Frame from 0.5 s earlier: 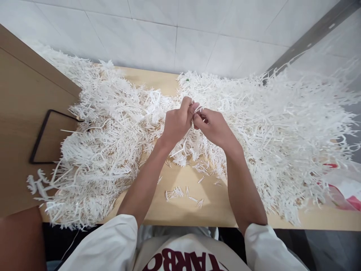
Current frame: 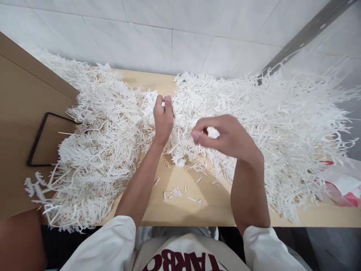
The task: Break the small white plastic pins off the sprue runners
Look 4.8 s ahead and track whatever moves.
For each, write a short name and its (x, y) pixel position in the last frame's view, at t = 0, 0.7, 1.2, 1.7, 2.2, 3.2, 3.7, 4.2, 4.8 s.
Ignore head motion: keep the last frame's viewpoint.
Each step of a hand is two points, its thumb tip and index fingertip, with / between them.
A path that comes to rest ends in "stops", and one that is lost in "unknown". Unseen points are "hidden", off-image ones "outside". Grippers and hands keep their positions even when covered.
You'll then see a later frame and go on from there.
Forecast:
bunch of small white plastic pins: hidden hidden (179, 112) (178, 105) (179, 100) (188, 113) (174, 108) (188, 118) (182, 113)
small branched white plastic sprue runner: (173, 111) (191, 114) (183, 112) (189, 109) (190, 108) (200, 113) (186, 111) (195, 117) (193, 113)
left hand: (175, 97)/(174, 107) (195, 103)/(190, 114) (180, 94)/(181, 105) (193, 112)/(185, 97) (190, 103)/(186, 96) (197, 114)/(195, 116) (182, 108)/(183, 108) (193, 118)/(194, 121) (197, 113)/(194, 114)
right hand: (195, 134)/(198, 139) (194, 121)/(199, 128) (202, 125)/(198, 121) (198, 114)/(198, 122) (213, 99)/(209, 91) (201, 109)/(206, 118) (203, 109)/(199, 109) (197, 114)/(205, 124) (196, 114)/(195, 113)

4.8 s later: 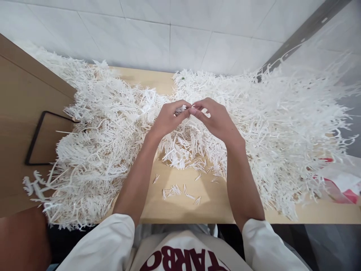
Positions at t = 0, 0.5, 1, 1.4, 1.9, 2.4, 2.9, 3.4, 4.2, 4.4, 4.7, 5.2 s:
bunch of small white plastic pins: (180, 110) (173, 107) (165, 98) (182, 105) (184, 108) (173, 101) (177, 105) (174, 102) hidden hidden hidden hidden
small branched white plastic sprue runner: (191, 110) (180, 116) (179, 110) (194, 118) (197, 119) (190, 114) (187, 116) (193, 119) (194, 106) (194, 106) (194, 104) (197, 120)
left hand: (195, 110)/(192, 111) (182, 106)/(183, 108) (182, 95)/(180, 99) (200, 106)/(196, 107) (200, 107)/(195, 111) (187, 98)/(184, 101) (187, 101)/(185, 106) (189, 99)/(186, 103) (196, 107)/(190, 104) (192, 97)/(188, 98) (202, 101)/(196, 104) (200, 103)/(189, 104)
right hand: (194, 111)/(193, 110) (183, 125)/(197, 133) (230, 92)/(224, 101) (197, 110)/(192, 106) (198, 115)/(201, 124) (197, 107)/(198, 107) (189, 118)/(198, 129) (186, 111)/(190, 120) (191, 108)/(188, 100) (195, 109)/(195, 106) (206, 97)/(204, 95) (241, 86)/(228, 86)

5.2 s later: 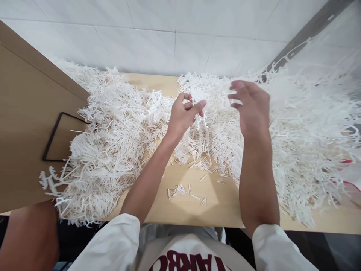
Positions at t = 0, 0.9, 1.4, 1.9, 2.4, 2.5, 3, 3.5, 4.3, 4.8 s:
small branched white plastic sprue runner: (202, 117) (201, 120) (211, 113) (203, 109) (208, 110) (197, 114) (206, 115) (205, 112) (190, 100) (167, 93)
left hand: (205, 101)/(194, 102) (205, 102)/(199, 109) (211, 114)/(207, 118) (207, 100)/(202, 111) (207, 104)/(206, 110) (201, 100)/(202, 106) (212, 114)/(209, 120) (209, 107)/(208, 117) (185, 83)/(192, 89) (162, 74)/(168, 73)
right hand: (246, 83)/(232, 84) (223, 89)/(216, 97) (220, 90)/(214, 100) (204, 95)/(204, 106) (220, 90)/(215, 98) (220, 91)/(215, 95) (213, 90)/(209, 100) (204, 101)/(205, 109) (196, 110)/(190, 106) (186, 130)/(186, 123)

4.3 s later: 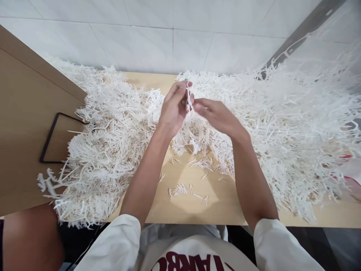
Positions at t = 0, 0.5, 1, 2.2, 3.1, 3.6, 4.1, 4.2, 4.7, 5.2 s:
small branched white plastic sprue runner: (189, 98) (166, 91) (144, 91) hidden hidden hidden hidden hidden hidden hidden
large branched white plastic sprue runner: hidden (190, 132) (173, 130) (208, 113) (202, 94) (188, 86) (161, 89) (162, 81) (189, 95) (185, 90)
left hand: (184, 81)/(192, 86) (160, 71)/(167, 70) (131, 67)/(149, 55) (200, 110)/(194, 109) (211, 105)/(204, 102) (196, 90)/(192, 105) (170, 89)/(172, 99) (170, 86)/(170, 95) (198, 96)/(195, 102) (198, 93)/(193, 100)
right hand: (196, 107)/(190, 104) (186, 128)/(186, 122) (180, 135)/(175, 116) (221, 92)/(217, 84) (211, 96)/(206, 98) (199, 103)/(198, 86) (198, 127)/(187, 120) (201, 109)/(192, 105) (198, 106)/(202, 114) (202, 99)/(203, 102)

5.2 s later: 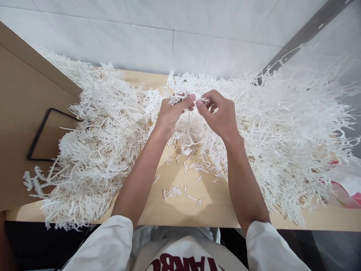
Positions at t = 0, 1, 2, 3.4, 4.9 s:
bunch of small white plastic pins: (175, 100) (181, 104) (177, 100) (176, 101) (172, 100)
large branched white plastic sprue runner: (182, 91) (190, 98) (186, 93) (186, 98) (186, 98)
left hand: (196, 95)/(191, 101) (205, 95)/(197, 106) (196, 92)/(193, 101) (193, 99)/(188, 106) (190, 93)/(186, 102)
right hand: (199, 101)/(200, 104) (200, 115)/(209, 125) (192, 108)/(202, 121) (190, 110)/(194, 116) (205, 101)/(211, 88)

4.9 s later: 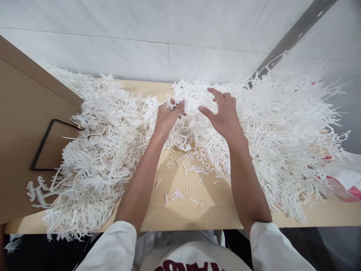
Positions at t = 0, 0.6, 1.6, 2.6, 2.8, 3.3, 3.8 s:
large branched white plastic sprue runner: (183, 104) (175, 109) (182, 102) (177, 100) (177, 100) (174, 99) (170, 99)
left hand: (187, 99)/(183, 108) (178, 101)/(175, 110) (187, 102)/(186, 104) (184, 99)/(184, 106) (183, 99)/(183, 106) (181, 95)/(181, 104) (177, 95)/(178, 102)
right hand: (201, 106)/(205, 94) (177, 128)/(186, 139) (194, 107)/(193, 105) (188, 109)/(188, 113) (189, 106)/(193, 118) (184, 109)/(184, 110) (184, 110)/(190, 121)

